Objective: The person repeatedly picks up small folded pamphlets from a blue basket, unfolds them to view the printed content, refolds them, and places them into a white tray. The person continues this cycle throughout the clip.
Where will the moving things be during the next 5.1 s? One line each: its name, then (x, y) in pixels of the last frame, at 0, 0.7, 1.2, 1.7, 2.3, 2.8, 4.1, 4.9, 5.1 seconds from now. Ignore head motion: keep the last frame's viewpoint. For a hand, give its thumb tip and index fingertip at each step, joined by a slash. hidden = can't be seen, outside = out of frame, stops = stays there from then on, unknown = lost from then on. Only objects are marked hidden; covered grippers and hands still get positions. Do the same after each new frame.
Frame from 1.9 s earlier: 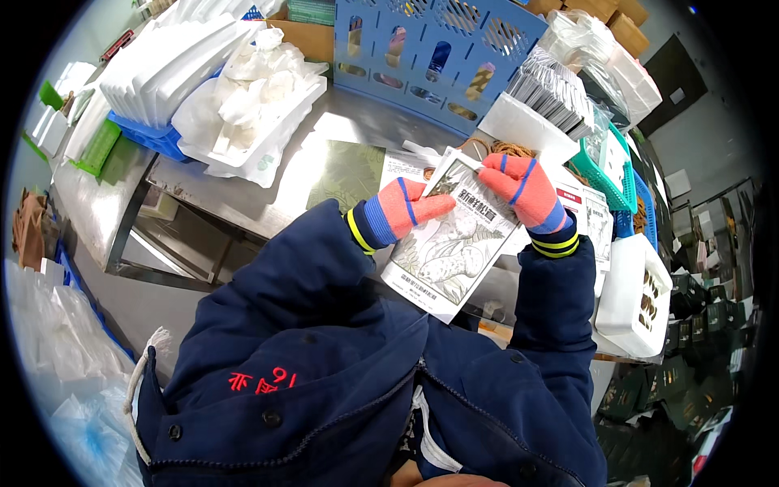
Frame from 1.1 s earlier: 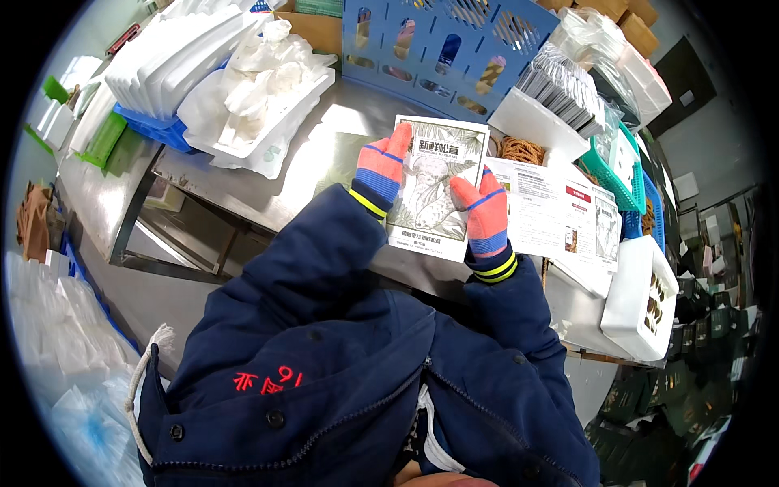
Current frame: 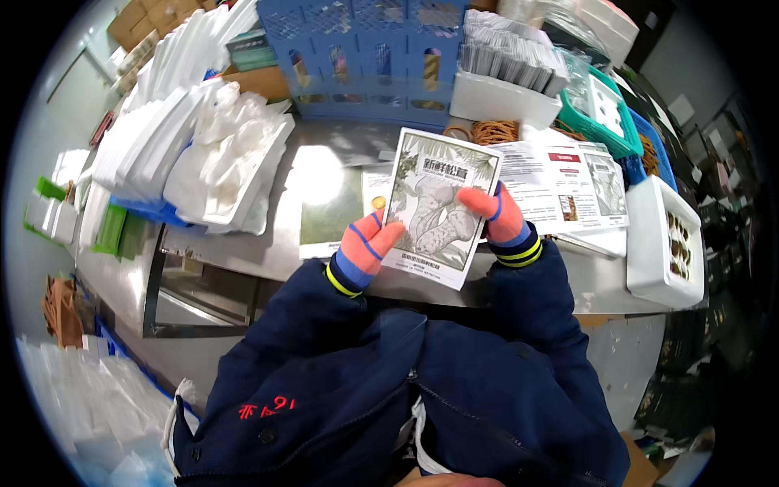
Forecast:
illustrated fold-out pamphlet: (439, 208) (611, 80) (583, 59) (587, 67) (572, 56) (577, 59) (573, 55) hidden hidden
left hand: (396, 228)/(409, 216) (414, 172)/(429, 190) (423, 183)/(436, 201) (424, 184)/(439, 201) (426, 187)/(441, 204) (427, 187)/(441, 204) (431, 193)/(445, 206) (433, 190)/(446, 205) (432, 186)/(446, 199)
right hand: (461, 196)/(442, 181) (597, 81)/(605, 79) (561, 73)/(566, 75) (565, 83)/(568, 87) (573, 52)/(572, 35) (587, 64)/(585, 44) (566, 73)/(565, 86) (552, 66)/(560, 60) (516, 88)/(520, 67)

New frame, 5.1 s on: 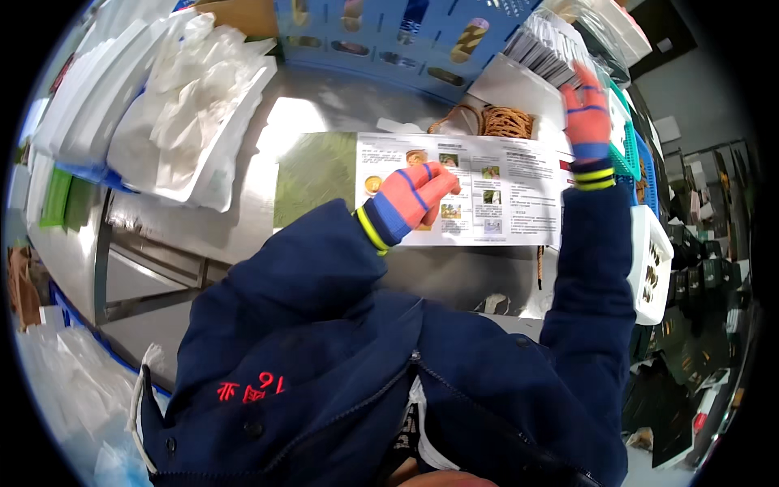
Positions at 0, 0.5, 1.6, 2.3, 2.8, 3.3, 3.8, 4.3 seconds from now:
illustrated fold-out pamphlet: (475, 191) (475, 191) (475, 191) (475, 191) (475, 191) (452, 188) stops
left hand: (452, 182)/(461, 197) (305, 248)/(278, 179) (295, 213)/(267, 167) (276, 210)/(274, 180) (285, 222)/(283, 188) (341, 236)/(354, 206) (332, 231)/(346, 201) (326, 229)/(346, 198)
right hand: (555, 92)/(565, 71) (367, 168)/(372, 126) (359, 218)/(349, 163) (361, 230)/(351, 171) (347, 222)/(348, 167) (338, 166)/(347, 158) (354, 176)/(338, 162) (359, 175)/(341, 159)

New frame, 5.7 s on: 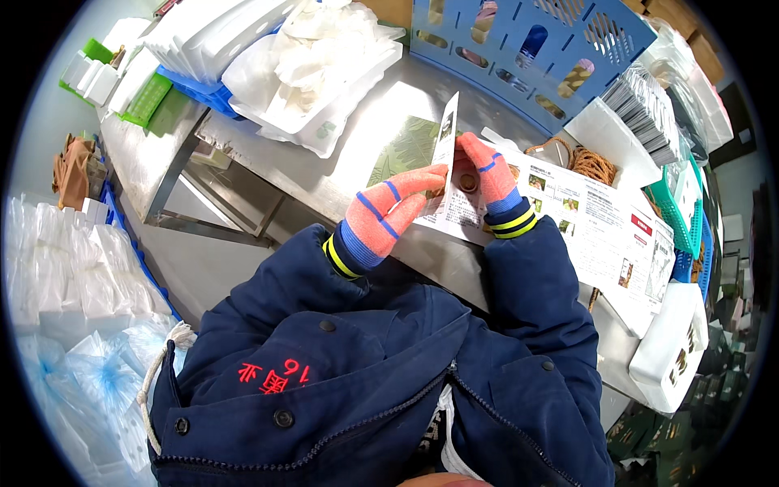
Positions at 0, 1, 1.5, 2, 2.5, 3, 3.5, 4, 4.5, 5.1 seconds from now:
illustrated fold-out pamphlet: (538, 201) (540, 203) (519, 203) (506, 207) (513, 229) (523, 185) (520, 226) (504, 240) (524, 226) (497, 255)
left hand: (416, 200)/(443, 183) (436, 195)/(437, 151) (382, 191)/(407, 171) (502, 233)/(487, 117) (493, 215)/(492, 216) (441, 163)/(442, 144) (489, 207)/(488, 142) (441, 205)/(469, 169) (435, 201)/(443, 183) (524, 271)/(523, 189)
right hand: (464, 139)/(447, 152) (465, 158)/(451, 152) (504, 141)/(507, 119) (519, 180)/(529, 153) (514, 162)/(515, 131) (562, 145)/(567, 141) (535, 151)/(525, 159) (564, 212)/(548, 187) (569, 163)/(560, 141) (493, 124)/(508, 75)

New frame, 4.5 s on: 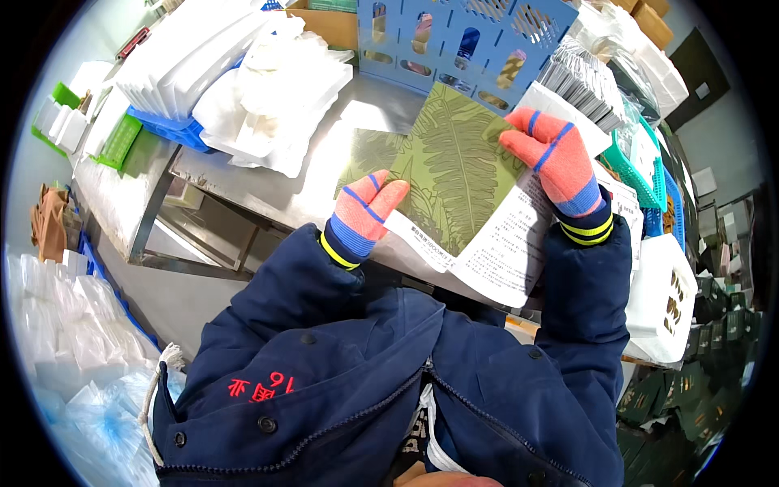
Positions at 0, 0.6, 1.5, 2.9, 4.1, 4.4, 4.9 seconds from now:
illustrated fold-out pamphlet: (481, 207) (459, 235) (481, 229) (493, 265) (486, 241) (467, 214) (484, 258)
left hand: (397, 200)/(402, 183) (487, 243)/(473, 173) (499, 202)/(509, 162) (453, 254)/(470, 239) (466, 238)/(471, 166) (410, 175)/(406, 124) (460, 232)/(486, 214)
right hand: (507, 140)/(497, 124) (432, 118)/(439, 74) (419, 108)/(413, 68) (538, 216)/(517, 204) (489, 170)/(474, 166) (514, 187)/(498, 180) (478, 200)/(471, 188)

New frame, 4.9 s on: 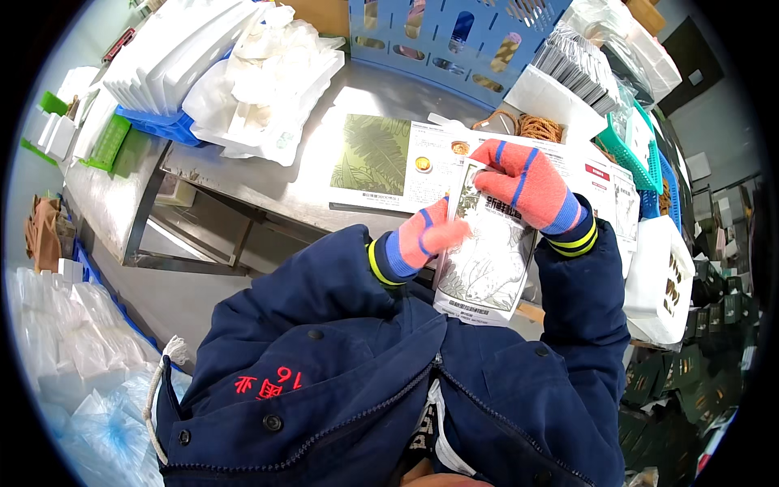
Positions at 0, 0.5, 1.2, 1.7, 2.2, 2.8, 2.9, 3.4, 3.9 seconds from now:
illustrated fold-out pamphlet: (487, 240) (478, 216) (453, 233) (414, 162) (498, 147) (481, 157) (464, 170) (455, 214) (445, 187)
left hand: (463, 214)/(487, 195) (464, 201)/(468, 193) (432, 174)/(436, 184) (374, 105)/(389, 109) (456, 186)/(462, 166) (449, 193)/(453, 185) (431, 172)/(437, 173) (431, 164)/(439, 172) (416, 119)/(424, 128)
right hand: (479, 181)/(471, 170) (477, 151)/(473, 113) (477, 164)/(480, 130) (436, 171)/(440, 150) (517, 158)/(514, 132) (508, 162)/(502, 145) (492, 173)/(490, 147) (492, 162)/(480, 153) (460, 213)/(448, 191)

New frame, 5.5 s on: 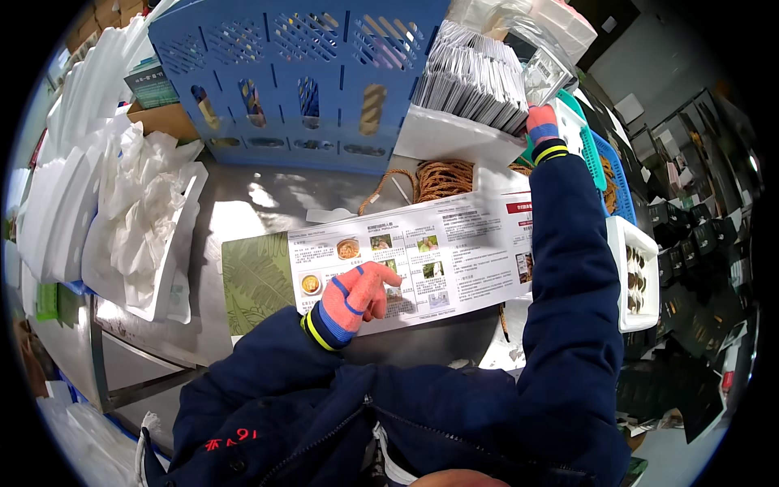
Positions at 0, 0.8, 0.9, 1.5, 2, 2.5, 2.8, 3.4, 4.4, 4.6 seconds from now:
illustrated fold-out pamphlet: (544, 78) (541, 89) (544, 97) (534, 98) hidden hidden hidden hidden hidden hidden
illustrated fold-out pamphlet: (426, 262) (426, 262) (426, 262) (426, 262) (426, 262) (426, 262) (426, 262) (426, 262) (398, 230) (385, 253)
left hand: (370, 271)/(394, 285) (369, 274)/(397, 288) (370, 274)/(396, 288) (370, 275)/(397, 288) (374, 273)/(399, 287) (271, 313)/(255, 289) (253, 332)/(228, 305) (258, 348)/(231, 315) (338, 307)/(266, 220) (340, 352)/(289, 254)
right hand: (515, 107)/(522, 111) (545, 95)/(537, 86) (549, 103)/(542, 94) (531, 87)/(531, 83) (518, 95)/(529, 79) (307, 254)/(303, 216) (306, 259)/(295, 221) (306, 258)/(297, 217) (429, 180)/(419, 170) (430, 218)/(424, 205)

